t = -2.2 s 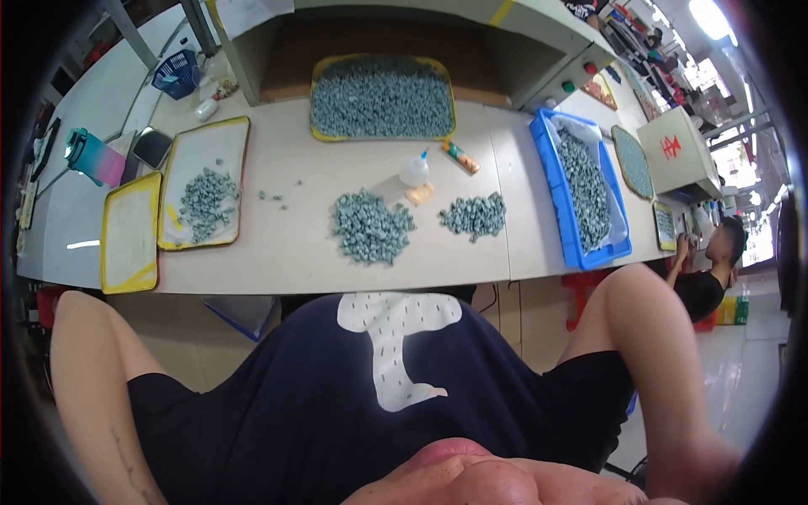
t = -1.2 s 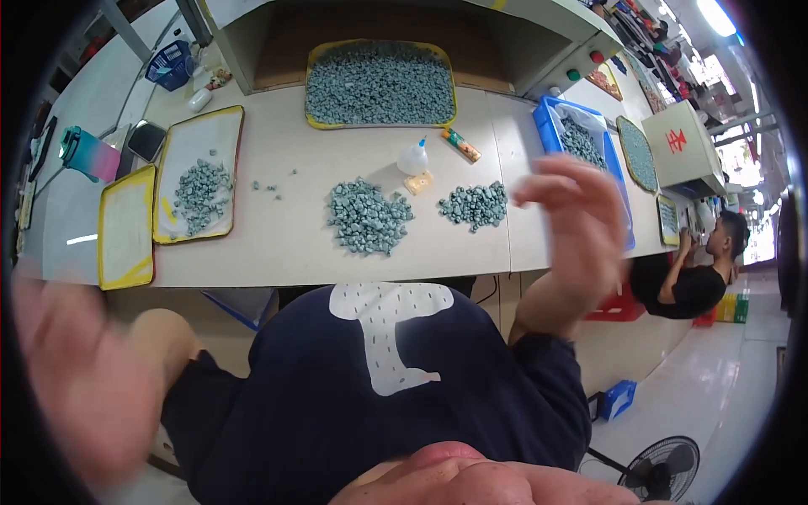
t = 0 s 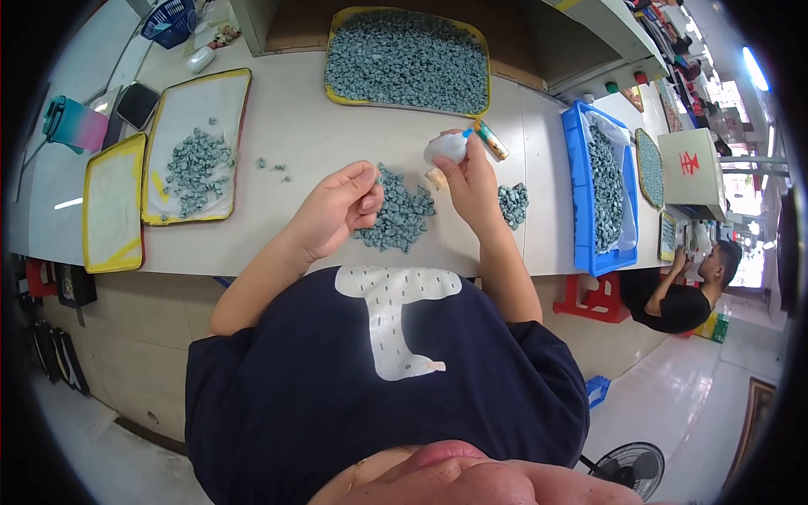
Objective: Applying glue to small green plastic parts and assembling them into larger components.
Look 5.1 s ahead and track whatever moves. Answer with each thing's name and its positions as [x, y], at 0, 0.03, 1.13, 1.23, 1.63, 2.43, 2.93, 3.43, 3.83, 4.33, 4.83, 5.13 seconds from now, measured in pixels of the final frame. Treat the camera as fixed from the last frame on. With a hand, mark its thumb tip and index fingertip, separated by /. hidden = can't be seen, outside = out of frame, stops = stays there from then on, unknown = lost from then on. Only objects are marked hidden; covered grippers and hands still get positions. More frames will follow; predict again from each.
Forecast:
white glue bottle with blue nozzle: [447, 148] [445, 151] [421, 175] [421, 175] [420, 177] [413, 138] stops
small green plastic part: [377, 178] [377, 177] hidden hidden [357, 169] [374, 180] [379, 181] [377, 183] [372, 181] stops
small green plastic cap: hidden hidden hidden hidden hidden hidden hidden [445, 161] [381, 174] [378, 171] [368, 175] [367, 179]
right hand: [432, 160]/[445, 135] [431, 162]/[445, 136] [418, 180]/[405, 153] unknown

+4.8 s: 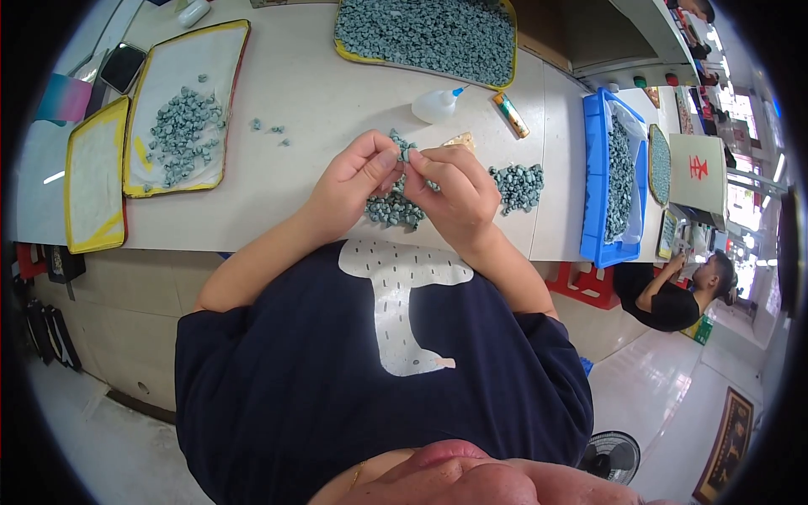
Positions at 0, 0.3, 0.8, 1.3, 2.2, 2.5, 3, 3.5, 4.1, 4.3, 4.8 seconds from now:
white glue bottle with blue nozzle: [436, 106] [436, 106] [436, 106] [439, 108] [473, 150] [469, 151] [471, 160] [468, 155] [457, 156] [454, 157] [487, 123]
small green plastic part: [284, 143] [284, 143] [284, 143] [317, 141] [388, 140] [380, 136] [380, 140] [384, 137] [385, 143] stops
left hand: [389, 152]/[397, 165] [391, 156]/[393, 164] [363, 158]/[351, 156] [312, 145]/[300, 139] [390, 142]/[399, 140] [375, 137]/[387, 138] [369, 139]/[381, 147] [368, 136]/[381, 139] [371, 139]/[382, 146] [372, 141]/[382, 149] [382, 142]/[390, 146]
right hand: [413, 163]/[415, 158] [407, 166]/[411, 162] [462, 147]/[464, 133] [445, 122]/[458, 101] [464, 173]/[485, 134] [463, 172]/[483, 134] [467, 181]/[482, 145] [464, 176]/[478, 141] [460, 173]/[464, 143] [458, 174]/[461, 144] [468, 139]/[489, 112]

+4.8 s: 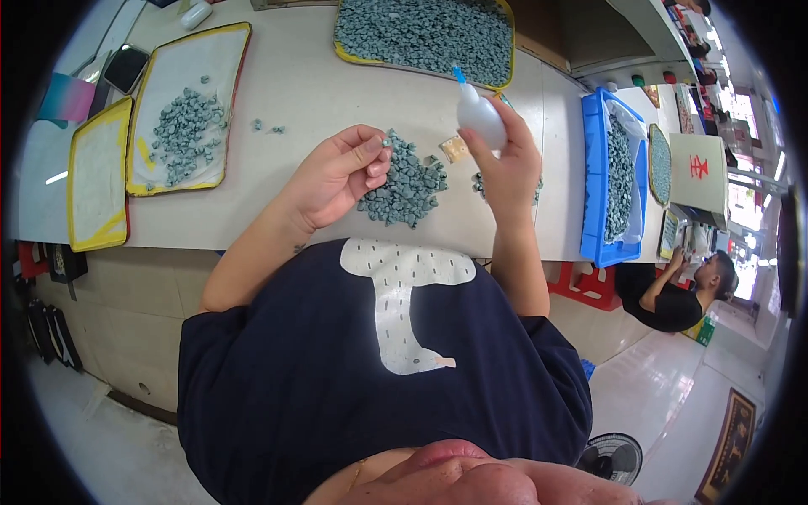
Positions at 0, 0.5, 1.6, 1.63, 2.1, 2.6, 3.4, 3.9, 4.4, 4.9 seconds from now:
white glue bottle with blue nozzle: [480, 119] [451, 115] [445, 115] [445, 115] [445, 115] [445, 115] [445, 115] [445, 115] [445, 115] [454, 118]
small green plastic part: [385, 143] [418, 154] [413, 153] [414, 153] [419, 150] [422, 149] [421, 158] [424, 158] hidden hidden
small green plastic part: [279, 130] [279, 130] [279, 130] [279, 130] [279, 130] [279, 130] [279, 130] [279, 130] [279, 130] [335, 135]
left hand: [374, 136]/[383, 141] [405, 147]/[415, 151] [402, 148]/[413, 151] [403, 148]/[413, 151] [408, 144]/[420, 148] [412, 143]/[424, 150] [412, 161]/[411, 153] [416, 160]/[413, 156] [356, 146]/[354, 139] [304, 132]/[301, 129]
right hand: [460, 134]/[480, 107] [458, 128]/[472, 103] [461, 150]/[450, 139] [457, 149]/[446, 137] [433, 158]/[437, 143] [434, 155]/[440, 147] [427, 162]/[437, 160] [426, 166]/[432, 150] [470, 138]/[475, 115] [446, 128]/[463, 110]

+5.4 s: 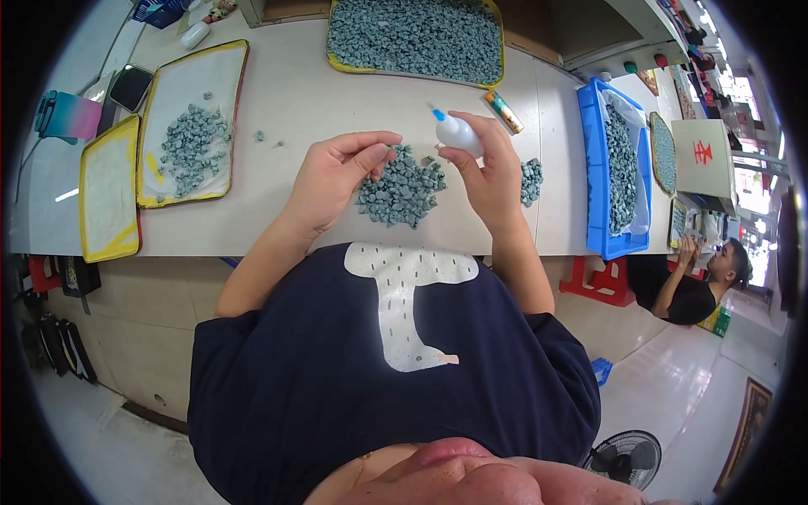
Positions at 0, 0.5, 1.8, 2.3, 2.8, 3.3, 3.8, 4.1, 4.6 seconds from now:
white glue bottle with blue nozzle: [458, 135] [455, 141] [432, 118] [424, 116] stops
small green plastic part: [393, 146] [374, 145] [378, 148] [382, 142] [386, 153] [394, 158] [395, 157] [394, 157] hidden
left hand: [380, 149]/[395, 143] [363, 152]/[357, 121] [371, 153]/[378, 137] [377, 151]/[385, 137] [379, 161]/[382, 146] [386, 168]/[387, 154] [383, 165]/[383, 153] [380, 164]/[384, 153] [375, 178]/[375, 164]
right hand: [444, 148]/[457, 115] [459, 149]/[457, 120] [434, 132]/[442, 107] [513, 155]/[514, 145] [501, 159]/[501, 152] [414, 160]/[418, 148] [406, 162]/[406, 155] [401, 163]/[405, 157] [422, 159]/[422, 151]

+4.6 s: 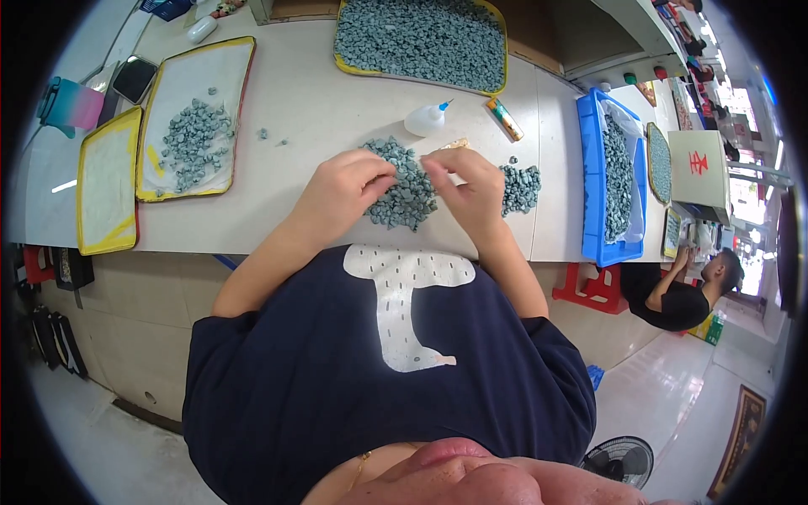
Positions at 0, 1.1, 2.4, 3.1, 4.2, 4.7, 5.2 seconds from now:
white glue bottle with blue nozzle: [425, 120] [465, 150] [470, 133] [437, 118] stops
small green plastic part: [282, 143] [393, 152] [372, 150] [389, 162] [389, 160] [395, 164] [398, 162]
left hand: [384, 179]/[385, 166] [390, 155]/[395, 152] [364, 150]/[367, 147] [404, 161]/[403, 161] [379, 160]/[385, 152] [383, 170]/[385, 157] [389, 168]/[392, 159]
right hand: [430, 162]/[431, 154] [453, 166]/[470, 130] [449, 148]/[461, 115] [505, 144]/[514, 130] [401, 165]/[407, 156] [406, 169]/[413, 165] [411, 171]/[422, 170]

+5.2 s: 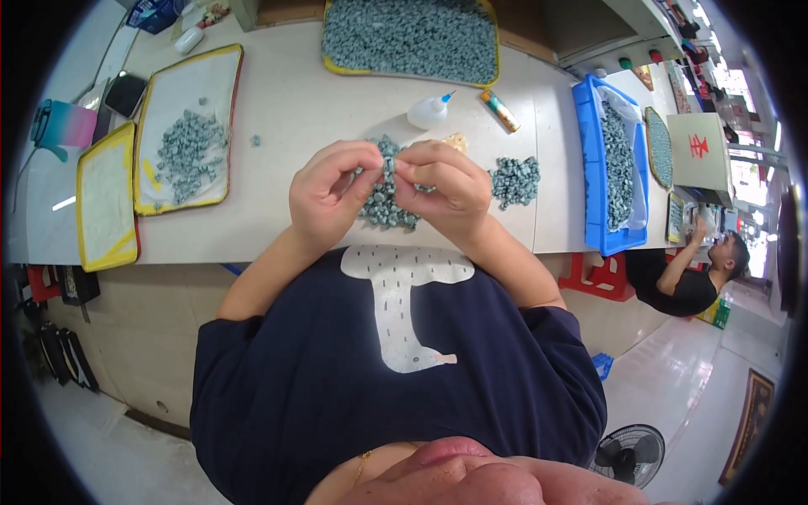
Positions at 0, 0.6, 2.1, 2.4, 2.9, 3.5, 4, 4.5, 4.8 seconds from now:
white glue bottle with blue nozzle: [428, 112] [428, 112] [428, 112] [432, 117] [456, 119] [446, 144] [443, 147] [437, 143] [453, 137]
small green plastic part: [388, 164] [451, 190] hidden hidden hidden hidden hidden hidden hidden
small green plastic part: [255, 140] [255, 140] hidden hidden [371, 131] [374, 139] [364, 138] stops
small green plastic cap: [391, 164] [456, 188] hidden hidden hidden hidden hidden hidden hidden
left hand: [374, 173]/[376, 164] [423, 197]/[433, 186] [270, 164]/[276, 156] [296, 151]/[302, 144] [355, 152]/[370, 150] [366, 139]/[378, 134] [350, 136]/[357, 137] [340, 138]/[344, 138] [341, 137]/[348, 141]
right hand: [396, 174]/[407, 173] [461, 205]/[476, 196] [484, 163]/[500, 125] [453, 162]/[473, 121] [454, 149]/[458, 118] [446, 170]/[463, 129] [438, 168]/[446, 133] [422, 161]/[423, 130] [434, 155]/[443, 123]

